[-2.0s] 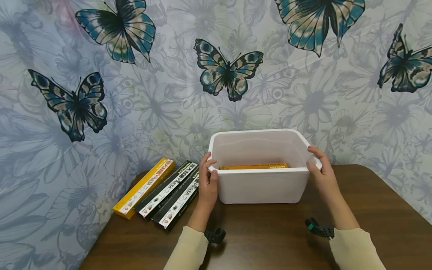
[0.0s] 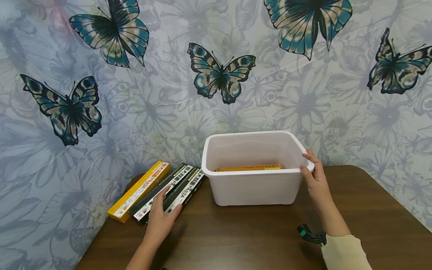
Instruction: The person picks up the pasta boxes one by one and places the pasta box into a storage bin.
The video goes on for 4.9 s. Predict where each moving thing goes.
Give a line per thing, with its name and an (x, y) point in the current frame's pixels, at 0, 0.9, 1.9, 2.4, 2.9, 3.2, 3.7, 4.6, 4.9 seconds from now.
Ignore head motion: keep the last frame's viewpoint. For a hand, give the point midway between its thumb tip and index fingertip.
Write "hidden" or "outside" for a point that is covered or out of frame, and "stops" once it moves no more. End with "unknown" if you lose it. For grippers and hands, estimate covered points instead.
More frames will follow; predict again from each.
black pasta box: (177, 200) (179, 197) (179, 197) (178, 195) (177, 192) (174, 191) (173, 190) (169, 180) (164, 168)
left hand: (174, 197) (165, 208) (163, 215) (162, 210) (159, 204) (153, 200) (148, 199) (139, 192) (136, 183)

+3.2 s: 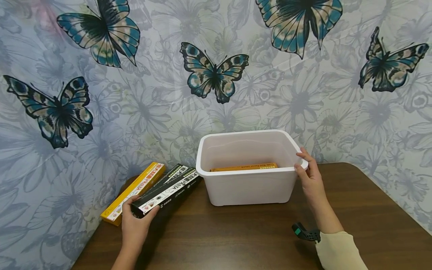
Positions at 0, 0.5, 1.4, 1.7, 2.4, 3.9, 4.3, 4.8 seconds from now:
black pasta box: (168, 192) (167, 191) (162, 181) (158, 169) (167, 153) (219, 156) (229, 158) (238, 160)
left hand: (147, 202) (141, 200) (133, 194) (129, 185) (136, 169) (195, 148) (203, 149) (211, 152)

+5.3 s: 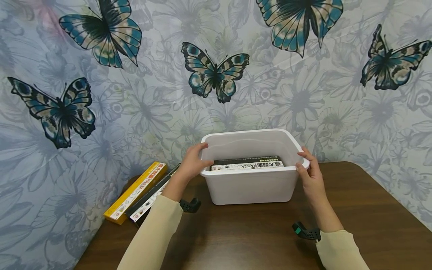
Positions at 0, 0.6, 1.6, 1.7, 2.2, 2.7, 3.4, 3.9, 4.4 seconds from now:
left hand: (210, 153) (208, 153) (193, 166) (190, 170) (168, 183) (153, 195) (144, 204) (144, 209) (143, 207)

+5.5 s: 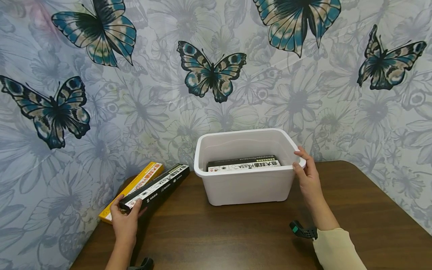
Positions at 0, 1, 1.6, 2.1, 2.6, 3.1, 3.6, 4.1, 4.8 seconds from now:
black pasta box: (157, 187) (157, 177) (161, 167) (168, 160) (183, 160) (195, 158) (209, 159) (218, 161) (232, 163)
left hand: (130, 198) (130, 192) (131, 184) (136, 179) (145, 175) (152, 163) (165, 157) (177, 153) (200, 154)

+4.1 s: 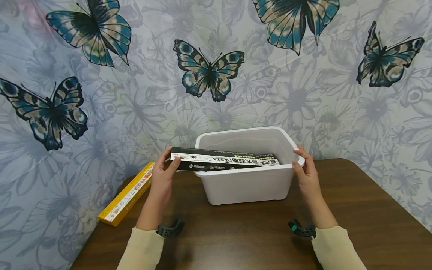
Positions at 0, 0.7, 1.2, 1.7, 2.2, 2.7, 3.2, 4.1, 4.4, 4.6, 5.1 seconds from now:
black pasta box: (216, 160) (231, 162) (237, 162) (244, 166) stops
left hand: (174, 153) (198, 154) (204, 155) (206, 158) (203, 159) (201, 165) (193, 173) (158, 177) (148, 182) (140, 185) (125, 196)

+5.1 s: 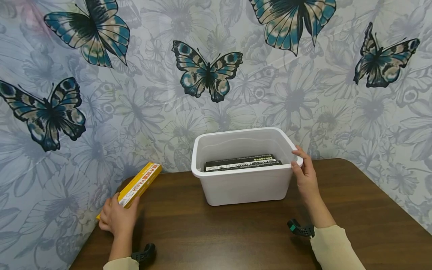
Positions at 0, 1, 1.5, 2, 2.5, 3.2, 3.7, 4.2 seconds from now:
yellow pasta box: (131, 193) (136, 190) (136, 188) (133, 188) (132, 188) (131, 176) (138, 167) (146, 161)
left hand: (124, 197) (118, 210) (117, 205) (109, 200) (105, 200) (101, 191) (107, 182) (112, 178)

